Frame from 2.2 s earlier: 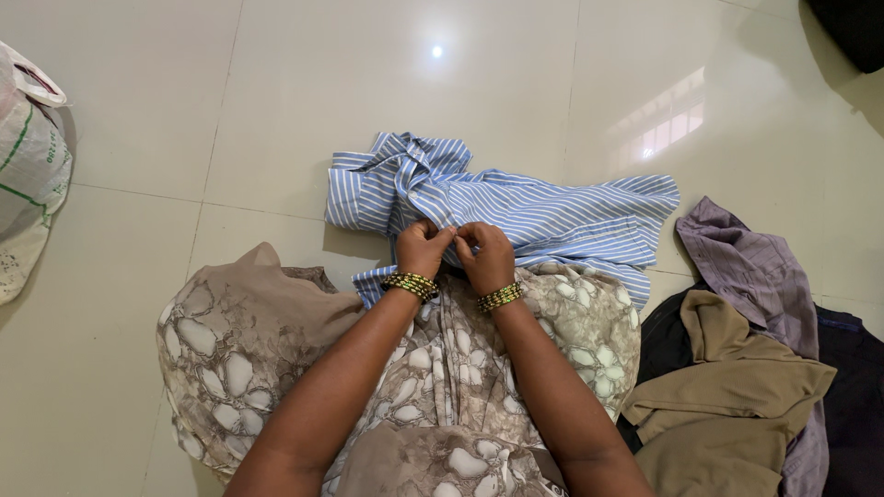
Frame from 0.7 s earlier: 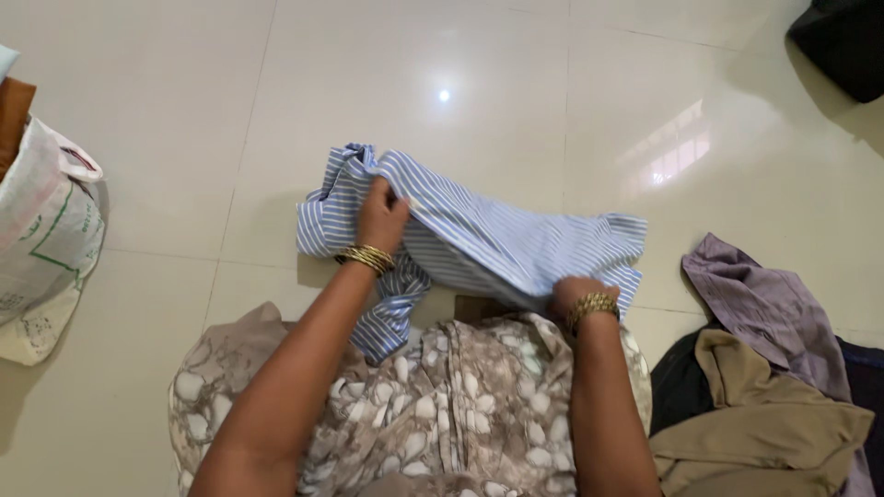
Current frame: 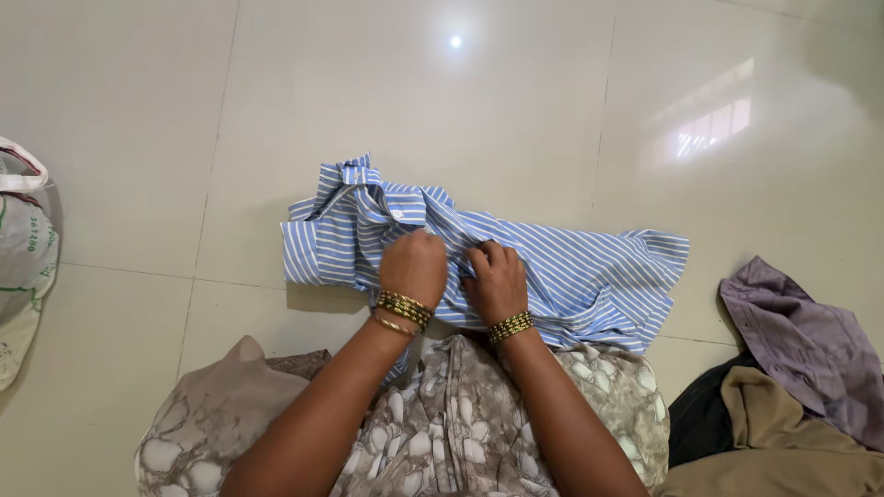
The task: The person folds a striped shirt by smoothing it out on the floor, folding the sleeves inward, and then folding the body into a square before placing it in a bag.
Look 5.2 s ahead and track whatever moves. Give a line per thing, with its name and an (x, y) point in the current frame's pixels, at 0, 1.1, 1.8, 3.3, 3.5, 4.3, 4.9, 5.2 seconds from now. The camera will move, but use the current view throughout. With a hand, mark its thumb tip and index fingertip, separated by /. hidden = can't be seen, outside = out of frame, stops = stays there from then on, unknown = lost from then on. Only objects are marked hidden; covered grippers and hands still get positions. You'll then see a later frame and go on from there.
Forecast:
blue and white striped shirt: (472, 242) (474, 253) (471, 249) (468, 260) stops
left hand: (436, 251)/(434, 255) (450, 267)/(450, 268) (457, 270)/(450, 269) (463, 281)/(463, 279) stops
right hand: (470, 276)/(470, 255) (487, 253)/(489, 250) (480, 252)/(480, 253) (489, 268)/(486, 277) (486, 266)/(485, 278) (478, 284)/(480, 279) (484, 284)/(477, 282) (474, 288)/(478, 286)

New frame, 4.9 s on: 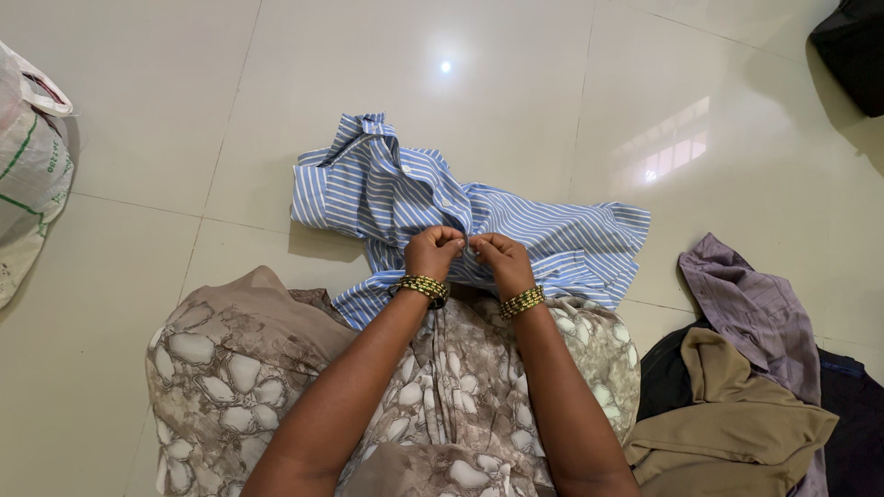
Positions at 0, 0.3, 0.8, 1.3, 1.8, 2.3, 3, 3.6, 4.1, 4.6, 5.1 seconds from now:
left hand: (461, 241)/(460, 239) (459, 240)/(460, 239) (460, 236)/(459, 240) (456, 238)/(453, 235) (451, 225)/(446, 217) (465, 235)/(447, 236) (460, 246)/(457, 239) (440, 227)/(431, 220) (479, 248)/(476, 236) (478, 248)/(473, 243) (476, 249)/(470, 252)
right hand: (477, 243)/(471, 242) (469, 246)/(472, 245) (465, 245)/(471, 245) (467, 245)/(469, 248) (476, 250)/(477, 245) (483, 242)/(483, 243) (515, 228)/(513, 232) (474, 252)/(480, 249) (481, 248)/(483, 241) (480, 252)/(487, 233) (496, 248)/(500, 241)

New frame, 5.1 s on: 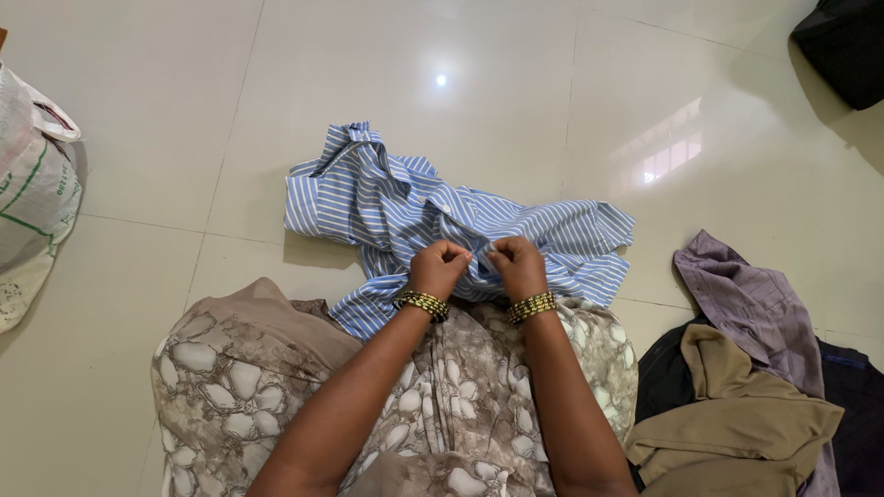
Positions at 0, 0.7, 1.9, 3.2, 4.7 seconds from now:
left hand: (471, 254)/(465, 258) (467, 255)/(468, 256) (464, 252)/(458, 258) (463, 250)/(458, 248) (435, 237)/(447, 246)
right hand: (491, 253)/(495, 247) (479, 260)/(481, 259) (465, 257)/(475, 259) (476, 252)/(472, 257) (484, 246)/(484, 240)

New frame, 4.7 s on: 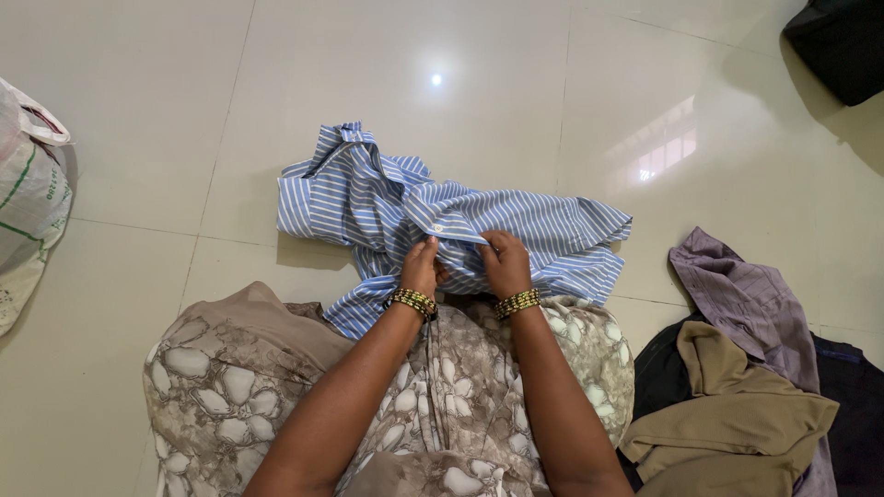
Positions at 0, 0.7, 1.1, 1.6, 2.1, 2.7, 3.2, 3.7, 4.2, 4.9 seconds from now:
left hand: (432, 236)/(444, 244) (422, 230)/(434, 233) (442, 240)/(437, 238) (462, 256)/(455, 249) (457, 256)/(453, 253) (455, 255)/(454, 257) (454, 254)/(455, 253) (455, 254)/(455, 253) (453, 256)/(454, 255) (460, 253)/(456, 260)
right hand: (481, 244)/(480, 237) (474, 255)/(468, 248) (462, 258)/(467, 254) (467, 256)/(465, 253) (474, 258)/(475, 250) (464, 261)/(472, 258) stops

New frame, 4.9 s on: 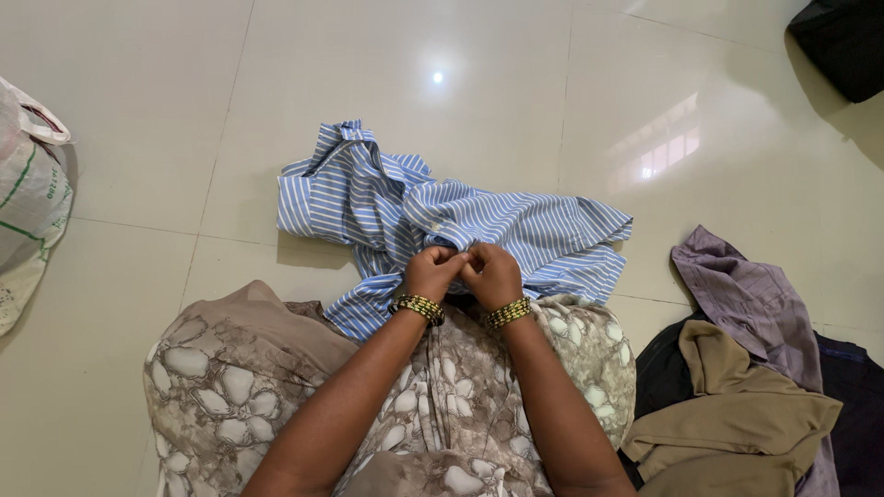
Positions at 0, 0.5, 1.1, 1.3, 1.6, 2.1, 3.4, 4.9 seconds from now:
blue and white striped shirt: (453, 224) (453, 225) (450, 224) (452, 226) (459, 231) (450, 219) (464, 246) (579, 221)
left hand: (462, 254)/(458, 261) (455, 252)/(452, 258) (451, 253)/(448, 250) (451, 253)/(445, 248) (452, 259)/(445, 250) (389, 266)/(381, 253) (439, 263)/(432, 260) (425, 218)/(391, 171)
right hand: (460, 261)/(471, 259) (460, 267)/(468, 261) (463, 257)/(460, 262) (461, 259)/(461, 253) (471, 266)/(475, 251) (613, 260)/(633, 243) (488, 277)/(484, 281) (741, 100)/(713, 113)

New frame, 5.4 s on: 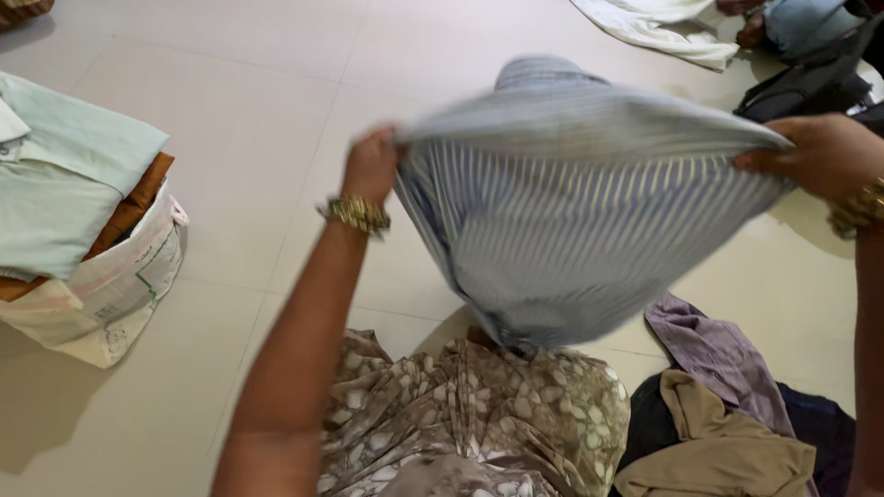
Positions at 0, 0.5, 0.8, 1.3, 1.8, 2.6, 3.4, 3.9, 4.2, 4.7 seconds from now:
blue and white striped shirt: (566, 214) (545, 135) (532, 136) (689, 264) (592, 295) (470, 257) (471, 249) (470, 242) (465, 249) (465, 226)
left hand: (391, 122)/(405, 127) outside outside (669, 248)/(662, 246) (491, 288)/(486, 281) (419, 297)/(420, 252) (439, 259)/(425, 230) (442, 270)/(427, 237) (440, 268)/(423, 235) (439, 244)/(422, 213)
right hand: (745, 156)/(755, 146) (823, 51)/(826, 54) (816, 70)/(818, 77) (808, 116)/(805, 128) (660, 151)/(659, 161) (541, 299)/(569, 285) (574, 238)/(576, 228) (576, 149)/(580, 140) (562, 256)/(575, 243) (545, 262)/(564, 246)

